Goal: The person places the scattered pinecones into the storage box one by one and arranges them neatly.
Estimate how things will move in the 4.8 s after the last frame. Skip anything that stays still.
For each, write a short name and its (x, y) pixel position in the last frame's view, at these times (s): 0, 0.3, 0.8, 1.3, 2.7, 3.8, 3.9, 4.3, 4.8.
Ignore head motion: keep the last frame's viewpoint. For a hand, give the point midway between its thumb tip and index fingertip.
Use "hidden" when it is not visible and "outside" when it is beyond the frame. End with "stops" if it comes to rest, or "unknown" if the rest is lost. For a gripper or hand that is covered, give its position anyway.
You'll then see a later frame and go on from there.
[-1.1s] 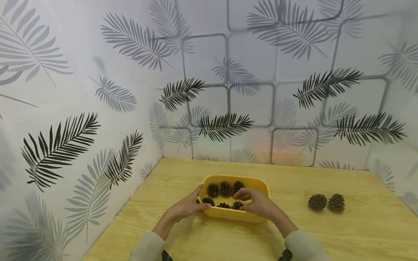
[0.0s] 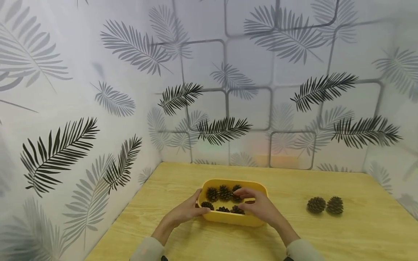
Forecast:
right hand: (234, 193) (234, 192) (240, 187) (256, 184) (296, 181) (306, 191) (305, 192) (303, 194) (301, 196)

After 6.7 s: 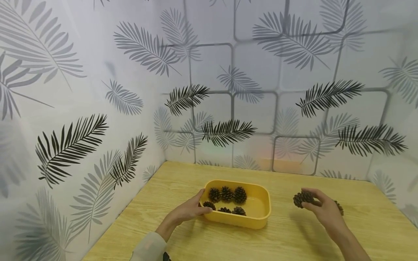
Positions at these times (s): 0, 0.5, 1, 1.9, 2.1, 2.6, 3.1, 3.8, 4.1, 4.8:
round brown pinecone: (302, 199) (295, 194) (286, 193) (269, 189) (265, 188) (260, 189) (257, 190) (255, 190) stops
right hand: (295, 189) (289, 185) (280, 185) (263, 181) (260, 181) (255, 182) (251, 183) (248, 183) (247, 184) (246, 187)

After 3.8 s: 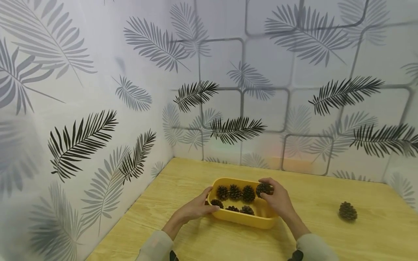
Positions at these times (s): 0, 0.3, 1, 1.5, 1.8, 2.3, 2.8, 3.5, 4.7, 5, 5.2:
right hand: (257, 182) (256, 183) (255, 186) (256, 186) (256, 187) (255, 190) (256, 188) (256, 185) (281, 178) (290, 177) (295, 178)

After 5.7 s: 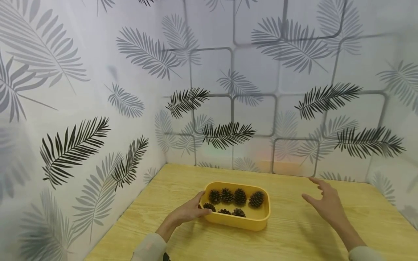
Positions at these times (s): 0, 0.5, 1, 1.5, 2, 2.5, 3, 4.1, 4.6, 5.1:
conical brown pinecone: (334, 210) (334, 210) (334, 210) (334, 210) (334, 209) (333, 210) (333, 210) (327, 202) (314, 194) (301, 190)
right hand: (299, 182) (309, 184) (317, 187) (318, 189) (320, 196) (320, 200) (320, 201) (314, 192) (302, 187) (291, 183)

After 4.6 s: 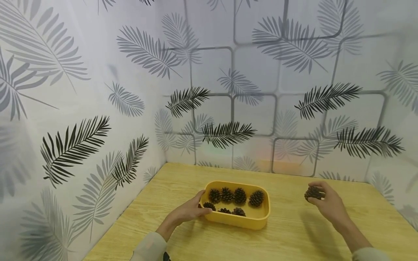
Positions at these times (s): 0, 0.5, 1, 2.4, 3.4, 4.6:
conical brown pinecone: (313, 194) (301, 190) (289, 189) (260, 197) (256, 204) (255, 208)
right hand: (302, 186) (291, 182) (281, 182) (252, 190) (248, 199) (246, 201)

